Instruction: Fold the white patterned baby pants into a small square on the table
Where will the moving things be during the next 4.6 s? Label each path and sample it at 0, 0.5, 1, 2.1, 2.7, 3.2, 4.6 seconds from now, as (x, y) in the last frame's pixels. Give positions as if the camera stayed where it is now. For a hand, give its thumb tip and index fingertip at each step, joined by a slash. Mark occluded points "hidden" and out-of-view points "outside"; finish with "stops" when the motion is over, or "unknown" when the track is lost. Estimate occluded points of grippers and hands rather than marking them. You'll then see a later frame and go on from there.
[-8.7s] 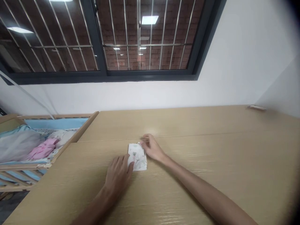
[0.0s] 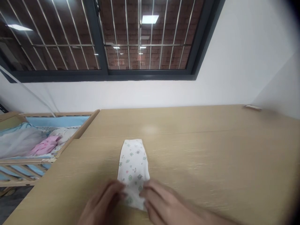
white patterned baby pants: (134, 173) (135, 159) (134, 157) (133, 152) (133, 146) (133, 144) (136, 148)
right hand: (146, 203)/(139, 201) (141, 140)/(139, 139) (121, 178)/(113, 168) (144, 165)/(140, 164) (140, 139)/(140, 136) (132, 152)/(127, 142) (137, 136)/(139, 130)

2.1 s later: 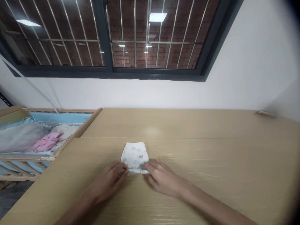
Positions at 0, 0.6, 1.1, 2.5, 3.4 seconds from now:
white patterned baby pants: (135, 158) (135, 150) (135, 148) (139, 152) (138, 152)
left hand: (127, 173)/(128, 172) (124, 147)/(121, 152) (140, 157)/(135, 142) (134, 154)/(130, 148) (148, 175)/(144, 158)
right hand: (147, 174)/(142, 171) (143, 143)/(143, 140) (135, 157)/(129, 146) (140, 139)/(142, 133) (136, 145)/(131, 138)

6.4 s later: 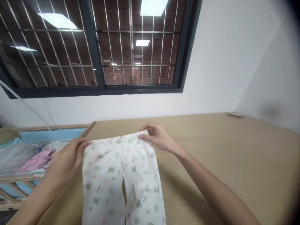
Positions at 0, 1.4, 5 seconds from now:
white patterned baby pants: (122, 178) (132, 174) (125, 183)
right hand: (139, 137)/(140, 133) (144, 139)/(144, 137) (136, 196)/(131, 192)

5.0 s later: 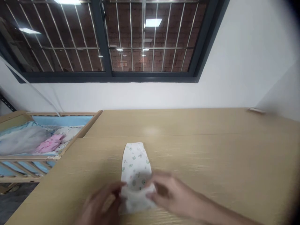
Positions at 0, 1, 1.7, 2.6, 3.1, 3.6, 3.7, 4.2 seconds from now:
white patterned baby pants: (136, 177) (136, 158) (137, 162) (134, 148) stops
left hand: (122, 185)/(122, 177) (145, 204)/(134, 183) (126, 184)/(130, 181) (126, 144)/(124, 148) (137, 150)/(131, 138) (132, 156)/(126, 143) (132, 159)/(128, 144) (130, 153)/(132, 147)
right hand: (149, 193)/(143, 188) (126, 185)/(116, 173) (136, 155)/(133, 147) (142, 140)/(141, 139) (136, 146)/(134, 137) (142, 149)/(140, 138) (141, 150)/(140, 138) (144, 151)/(137, 144)

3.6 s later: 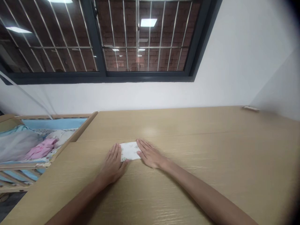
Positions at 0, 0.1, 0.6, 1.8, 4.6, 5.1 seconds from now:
white patterned baby pants: (130, 151) (131, 151) (130, 149) (136, 147) hidden hidden
left hand: (128, 160)/(122, 146) (128, 162)/(123, 147) (125, 156)/(128, 150) (143, 170)/(142, 164) unknown
right hand: (138, 152)/(137, 141) (137, 154)/(136, 140) (140, 154)/(134, 146) (125, 161)/(119, 157) unknown

